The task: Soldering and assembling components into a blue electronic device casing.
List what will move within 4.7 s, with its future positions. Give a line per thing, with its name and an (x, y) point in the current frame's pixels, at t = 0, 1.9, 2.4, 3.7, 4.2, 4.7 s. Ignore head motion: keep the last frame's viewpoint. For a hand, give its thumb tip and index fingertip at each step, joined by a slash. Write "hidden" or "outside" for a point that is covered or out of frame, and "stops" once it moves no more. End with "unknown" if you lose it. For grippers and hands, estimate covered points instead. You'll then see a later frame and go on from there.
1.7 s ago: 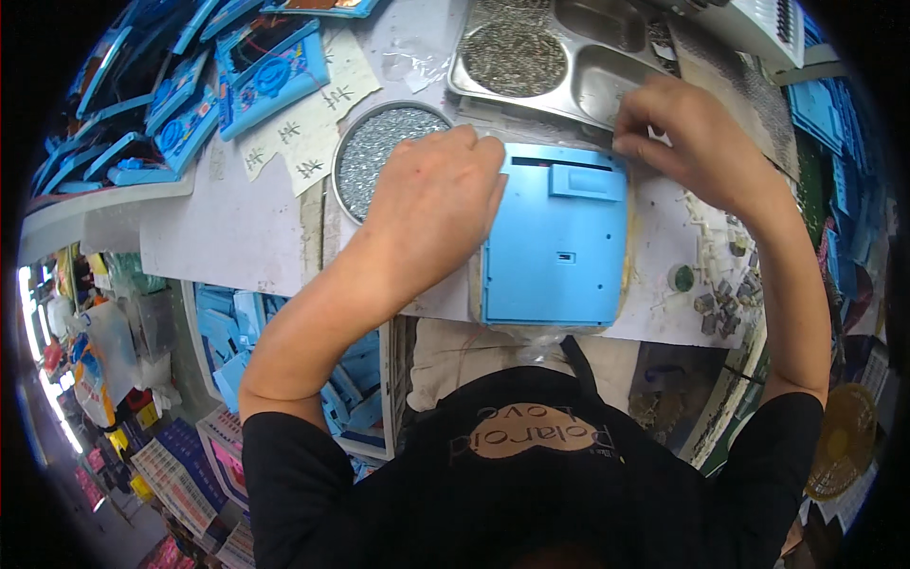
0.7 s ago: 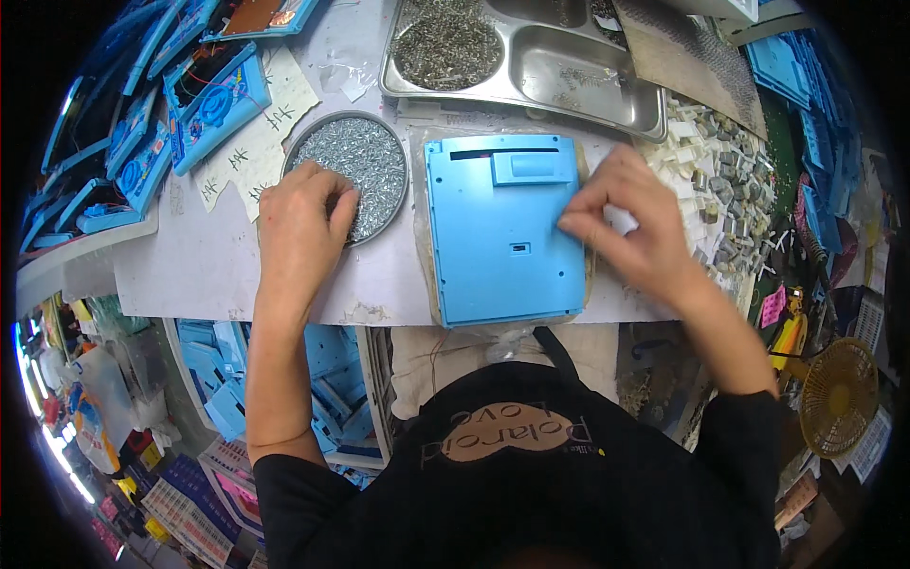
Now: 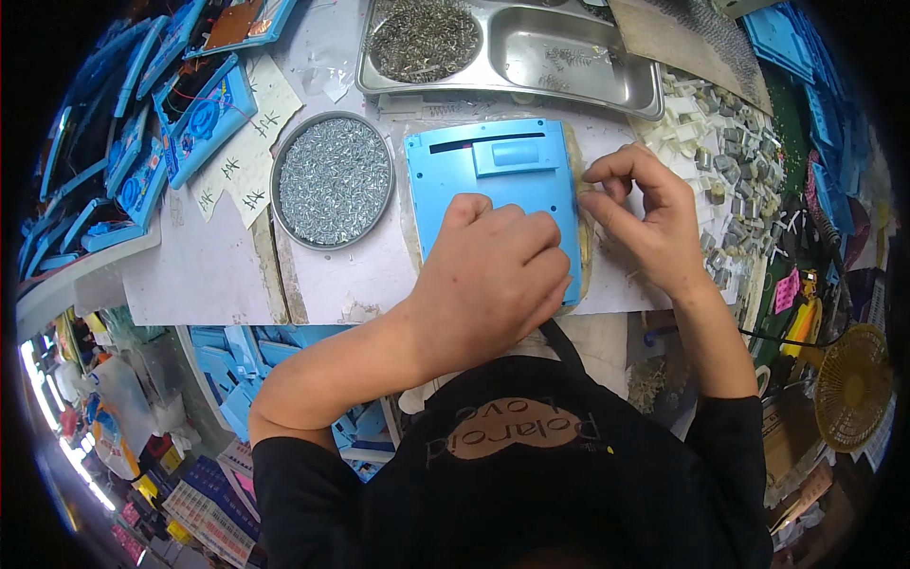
gray electric screwdriver: hidden hidden (771, 379) (765, 382) (716, 454) (748, 371)
left hand: (548, 284)/(552, 276) (315, 170)/(301, 178) (522, 305)/(521, 288) (313, 163)/(309, 160) (508, 272)/(495, 265) (513, 273)/(515, 253)

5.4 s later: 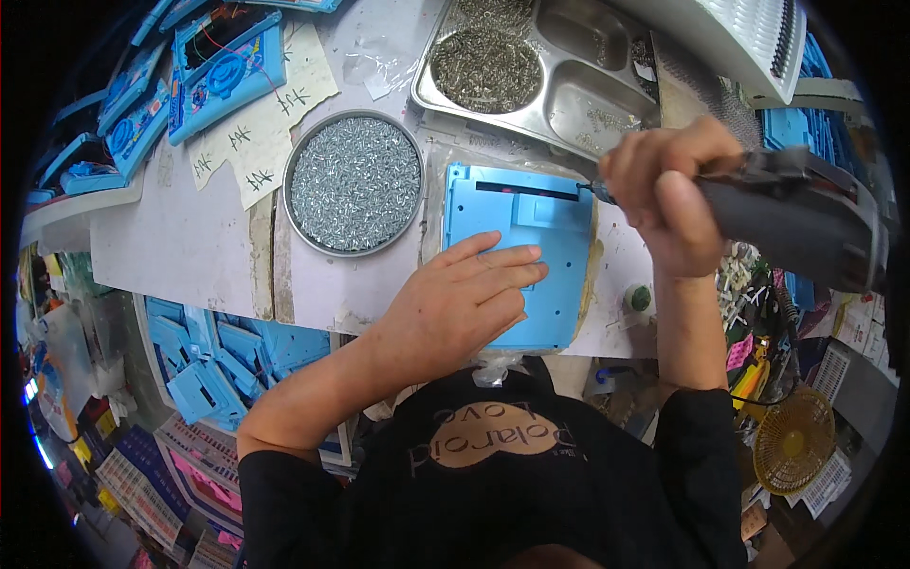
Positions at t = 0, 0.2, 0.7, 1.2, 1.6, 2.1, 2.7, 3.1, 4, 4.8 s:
gray electric screwdriver: (761, 213) (754, 210) (750, 384) (690, 159) (658, 148) (666, 247) (653, 128) (623, 98) (656, 432) (564, 431)
left hand: (514, 318)/(526, 301) (515, 321)/(527, 304) (502, 301)/(505, 293) (451, 276)/(429, 280) (464, 270)/(441, 266) (456, 229)/(441, 233) (486, 299)/(479, 294) (488, 290)/(480, 287) (470, 285)/(463, 278) (376, 209)/(354, 215)
right hand: (673, 187)/(681, 184) (654, 178)/(659, 168) (719, 460)/(703, 370) (633, 144)/(576, 109) (587, 144)/(529, 101) (756, 308)/(650, 191) (519, 124)/(513, 106) (447, 134)/(490, 139) (654, 480)/(590, 361) (412, 402)/(451, 357)

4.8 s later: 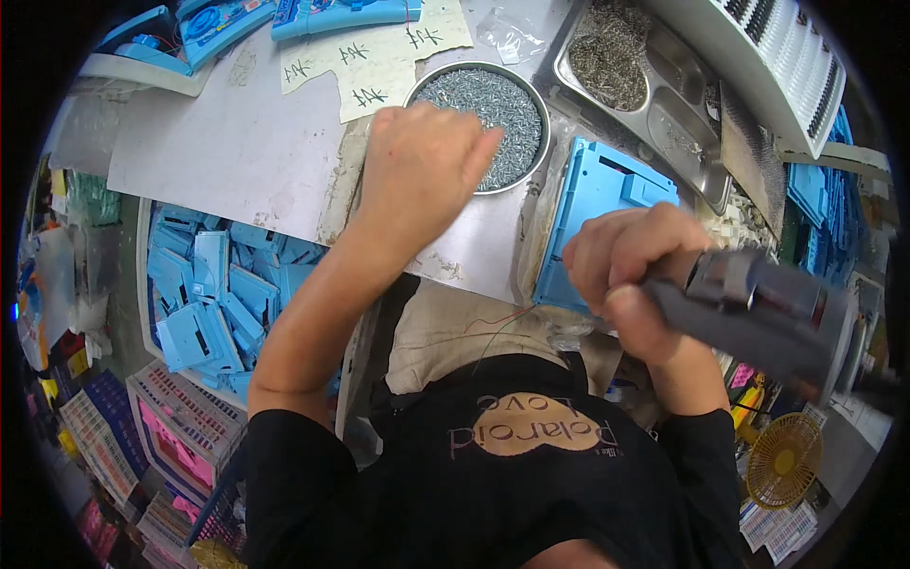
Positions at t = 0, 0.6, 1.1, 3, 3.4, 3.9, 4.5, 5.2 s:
closed blue device casing: (604, 211) (604, 211) (604, 211) (611, 208) (183, 307) hidden hidden hidden
gray electric screwdriver: (739, 316) (781, 347) (709, 427) (828, 337) (798, 260) (832, 253) (830, 237) (792, 136)
open blue casing with circuit board and wires: hidden hidden hidden outside outside outside outside (581, 232)
left hand: (495, 153)/(469, 153) (552, 281)/(553, 269) (550, 289)/(578, 265) (562, 195)/(555, 144) (182, 324)/(180, 344) outside outside (654, 165)/(662, 105)
right hand: (600, 303)/(626, 270) (750, 382)/(720, 301) (565, 380)/(594, 353) (839, 352)/(837, 317) (839, 285)/(833, 261) (828, 248)/(814, 210) (820, 235)/(811, 196) (670, 175)/(610, 159)

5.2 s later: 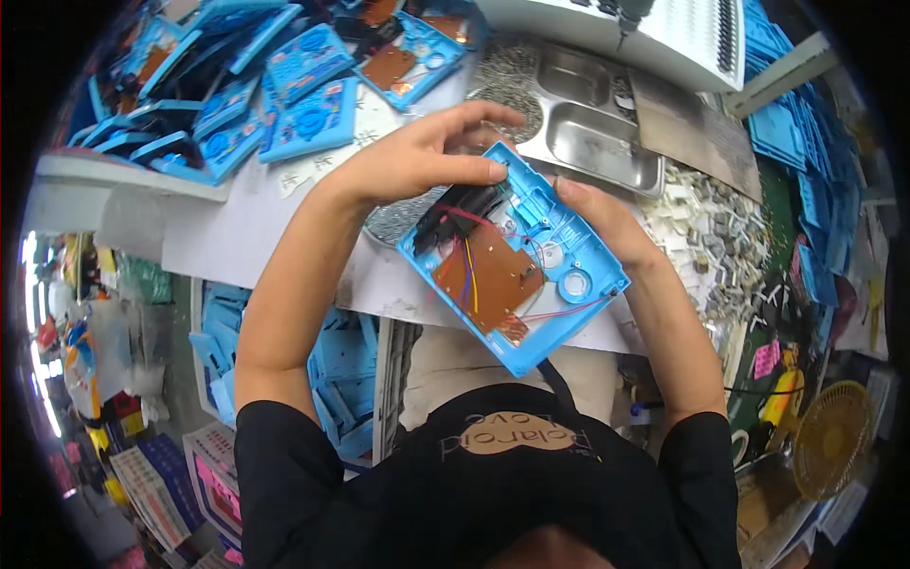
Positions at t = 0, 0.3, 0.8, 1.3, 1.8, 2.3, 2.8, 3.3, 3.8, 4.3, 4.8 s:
open blue casing with circuit board and wires: (512, 259) (532, 248) stops
small round black speaker: hidden hidden hidden hidden hidden hidden hidden (741, 80) (547, 299) stops
left hand: (502, 183)/(524, 129) (528, 315)/(544, 284) (493, 343)/(502, 329) (547, 336)/(555, 315) (467, 337)/(461, 334) (471, 342)/(472, 329) (465, 339)/(473, 326) (475, 334)/(481, 320) (476, 336)/(486, 322) (474, 335)/(480, 322) (467, 338)/(481, 322)
right hand: (549, 183)/(512, 191) (589, 238)/(583, 210) (578, 257)/(570, 246) (571, 324)/(573, 314) (503, 345)/(498, 312) (494, 341)/(497, 323) (751, 82)/(752, 76) (750, 76)/(753, 67) (560, 300)/(557, 289) (559, 321)/(557, 297) (686, 255)/(684, 241)

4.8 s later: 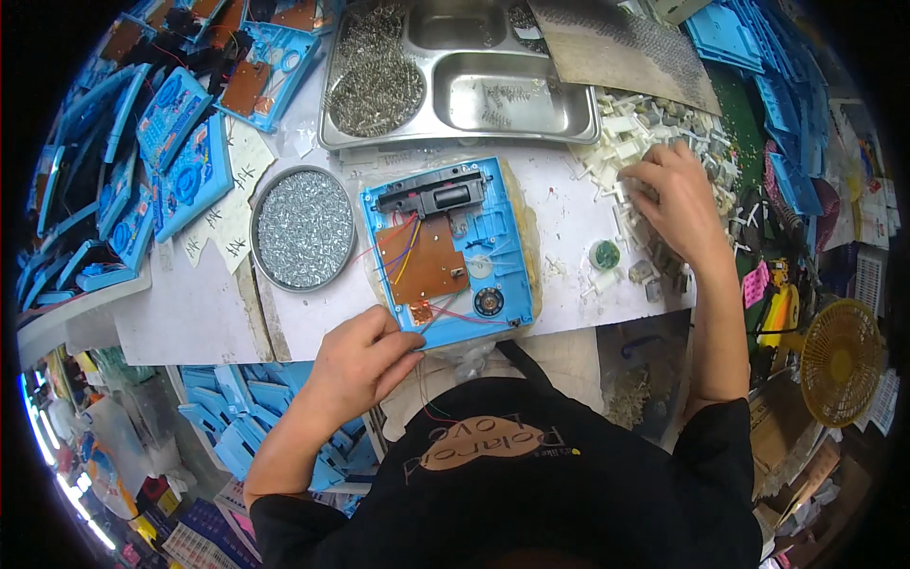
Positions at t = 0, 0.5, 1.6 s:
small white plastic lever: (630, 178) (669, 205) (617, 180)
left hand: (412, 360)/(419, 342) (484, 105)/(480, 99) (471, 109)/(466, 107)
right hand: (641, 192)/(636, 176) (665, 211)/(679, 198) (614, 188)/(636, 173)

